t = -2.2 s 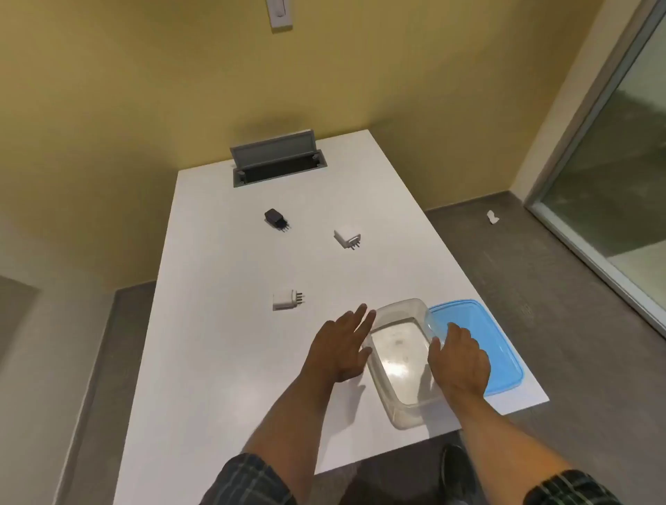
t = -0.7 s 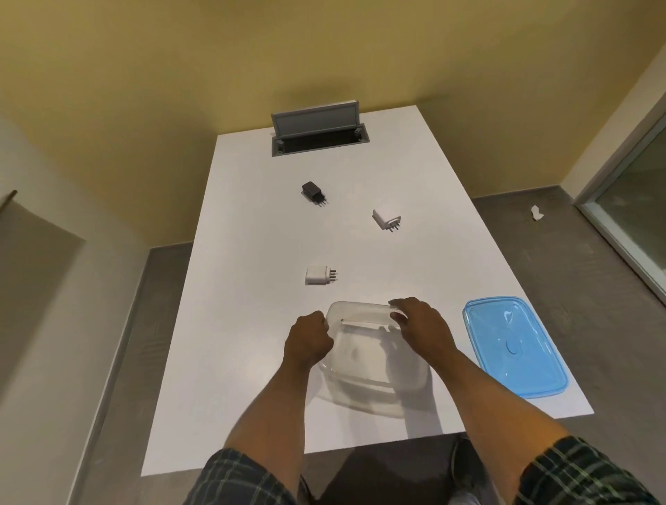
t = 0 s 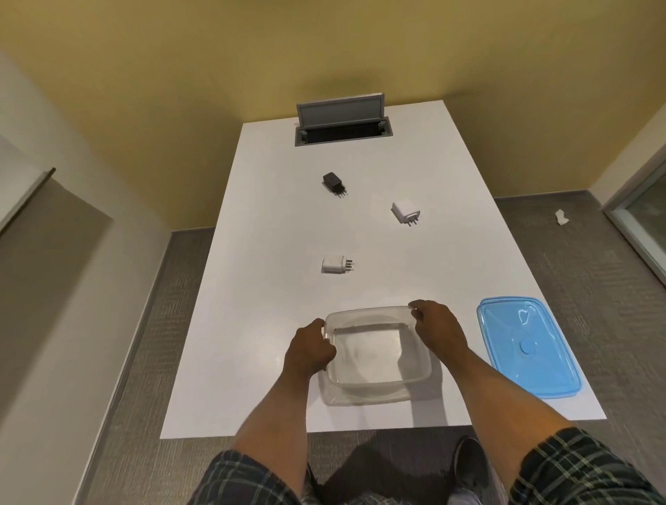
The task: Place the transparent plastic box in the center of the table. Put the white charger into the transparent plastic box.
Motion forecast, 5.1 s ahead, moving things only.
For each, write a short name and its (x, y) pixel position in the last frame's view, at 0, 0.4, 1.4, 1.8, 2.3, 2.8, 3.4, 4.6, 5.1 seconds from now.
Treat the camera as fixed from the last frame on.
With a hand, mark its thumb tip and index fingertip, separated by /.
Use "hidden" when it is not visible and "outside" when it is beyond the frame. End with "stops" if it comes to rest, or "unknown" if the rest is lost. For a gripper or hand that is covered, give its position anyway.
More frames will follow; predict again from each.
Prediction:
small white charger: (334, 264) (334, 264) (334, 264) (334, 264) (341, 261) (344, 264) (347, 267) (355, 371) hidden
left hand: (324, 345)/(331, 334) (323, 345)/(332, 333) (335, 286)/(333, 258) (335, 277)/(341, 255) (329, 279)/(337, 257) (339, 278)/(332, 266) (354, 275)/(340, 261) (366, 367)/(365, 350) (357, 357)/(352, 338)
right hand: (421, 314)/(411, 307) (423, 316)/(412, 309) (391, 311)/(389, 304) (391, 311)/(392, 308) (397, 311)/(394, 310) (397, 311)/(394, 309) (393, 311)/(390, 298) (416, 313)/(398, 305) (418, 313)/(398, 304)

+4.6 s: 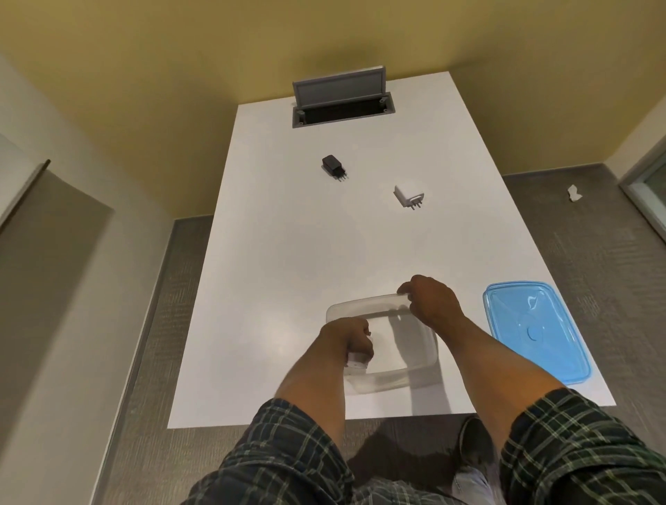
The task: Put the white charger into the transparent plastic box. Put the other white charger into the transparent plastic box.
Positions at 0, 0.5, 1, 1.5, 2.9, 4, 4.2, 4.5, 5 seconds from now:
small white charger: (357, 362) hidden hidden hidden (347, 343) stops
left hand: (368, 358)/(367, 340) (359, 347)/(354, 327) (357, 345)/(353, 328) (347, 337)/(349, 328) (352, 277)/(342, 280) (360, 267)/(352, 246) (363, 263)/(349, 239) stops
right hand: (420, 302)/(401, 294) (421, 302)/(400, 293) (421, 304)/(399, 292) (420, 303)/(400, 292) (393, 271)/(398, 268) (399, 212)/(397, 193) (403, 219)/(400, 187) (401, 222)/(395, 190) (391, 205)/(393, 208)

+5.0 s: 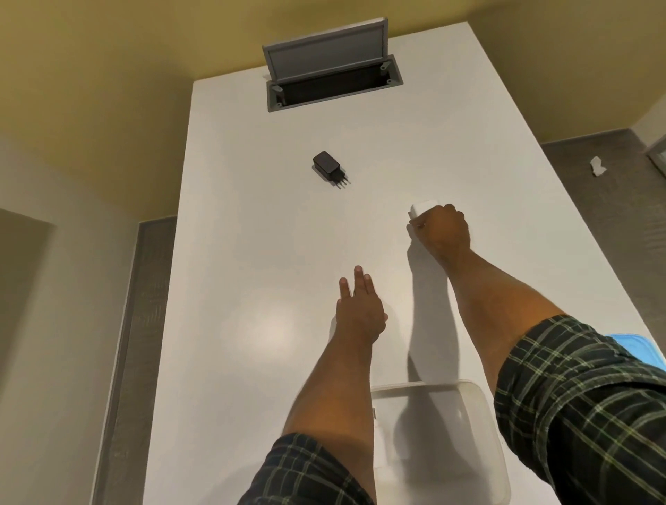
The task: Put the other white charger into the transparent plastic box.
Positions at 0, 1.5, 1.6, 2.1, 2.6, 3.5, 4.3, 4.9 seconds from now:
transparent plastic box: (429, 450) (429, 450) (429, 450) (429, 450) (429, 450) (415, 425) (415, 418) (408, 422)
large white charger: (425, 210) (406, 322) (402, 326) (414, 382) (440, 435) (406, 446) (399, 433) (402, 426)
left hand: (381, 312)/(362, 275) (403, 341)/(393, 339) (398, 353)/(393, 349) (431, 438)/(416, 417) (457, 502)/(429, 478) (350, 424)/(363, 396) (345, 420)/(361, 394) (346, 370)/(345, 369)
right hand: (414, 226)/(416, 228) (428, 374)/(427, 331) (432, 378)/(434, 328) (436, 411)/(442, 395) (419, 445)/(444, 435) (400, 452)/(412, 441) (384, 424)/(401, 413) (382, 405)/(408, 421)

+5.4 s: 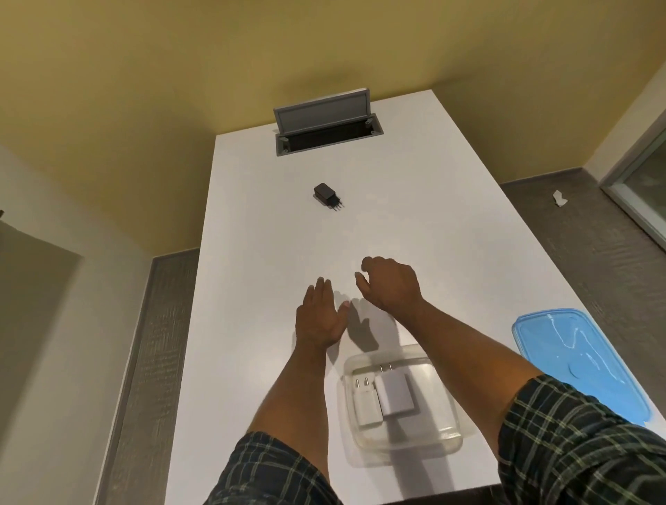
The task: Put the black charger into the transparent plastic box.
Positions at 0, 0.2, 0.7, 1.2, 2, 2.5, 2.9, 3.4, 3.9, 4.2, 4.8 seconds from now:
black charger: (327, 195) (327, 195) (327, 195) (322, 191) (332, 193) (353, 226) (368, 252) (400, 313) (425, 375) (429, 390) (433, 389)
left hand: (345, 301)/(325, 280) (338, 290)/(322, 271) (334, 271)/(320, 253) (330, 258)/(319, 243) (330, 260)/(319, 244) (329, 265)/(320, 248) (340, 296)/(330, 287) (371, 350)/(349, 348) (354, 384)/(353, 345) (350, 386)/(354, 344) (350, 388)/(351, 350)
right hand: (359, 272)/(369, 275) (351, 246)/(362, 238) (333, 218)/(340, 204) (324, 209)/(319, 195) (334, 199)/(331, 195) (359, 235)/(365, 229) (373, 263)/(376, 255) (412, 319)/(410, 309) (433, 393)/(431, 373) (450, 403)/(436, 385) (448, 372)/(434, 373)

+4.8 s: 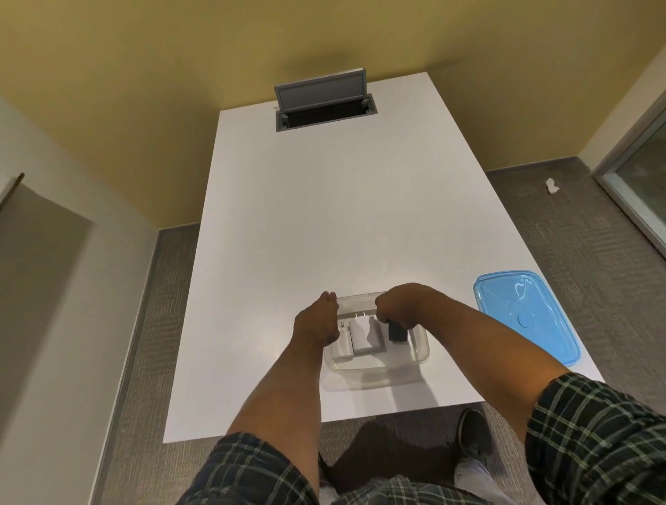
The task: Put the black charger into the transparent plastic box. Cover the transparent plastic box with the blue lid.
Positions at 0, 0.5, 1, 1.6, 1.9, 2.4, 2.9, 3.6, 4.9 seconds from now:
black charger: (398, 330) (398, 335) (393, 340) (395, 345) (395, 335) stops
blue plastic lid: (526, 319) (526, 319) (526, 319) (526, 319) (526, 319) (526, 319) (503, 325) (487, 302) (368, 295)
left hand: (325, 326)/(330, 297) (326, 325)/(329, 294) (329, 325)/(328, 295) (335, 327)/(329, 301) (352, 311)/(351, 277) (452, 298)/(457, 290) (486, 341)/(507, 321) (501, 308)/(486, 300) (336, 297)/(337, 299)
right hand: (409, 314)/(398, 317) (397, 320)/(400, 320) (402, 333)/(399, 328) (402, 330)/(391, 331) (394, 313)/(399, 314) (518, 293)/(512, 283) (563, 330)/(568, 317) (557, 305)/(550, 299) (412, 277)/(415, 264)

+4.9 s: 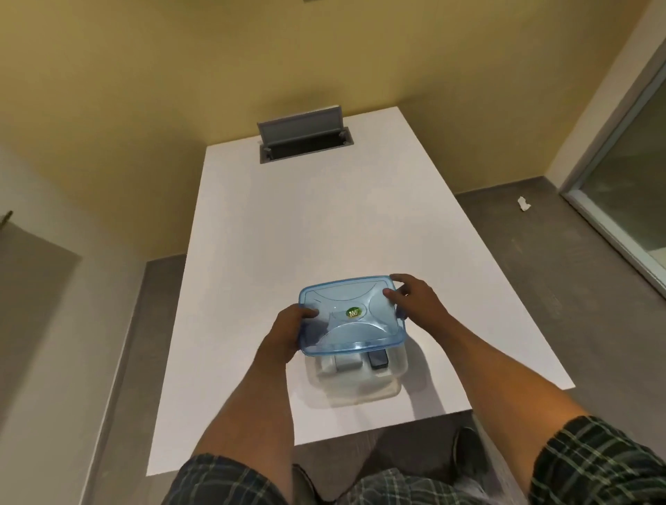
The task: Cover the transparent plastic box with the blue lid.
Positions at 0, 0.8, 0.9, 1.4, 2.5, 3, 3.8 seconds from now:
blue plastic lid: (351, 314) (354, 342) stops
left hand: (316, 315)/(317, 318) (313, 331)/(299, 346) (314, 332)/(300, 346) (316, 339)/(302, 345) (320, 385)/(306, 358) (318, 386)/(315, 350) (323, 383)/(306, 372)
right hand: (386, 293)/(389, 281) (382, 312)/(394, 311) (382, 313)/(395, 312) (382, 343)/(397, 334) (399, 375)/(398, 334) (383, 317)/(388, 312) (384, 309)/(399, 318)

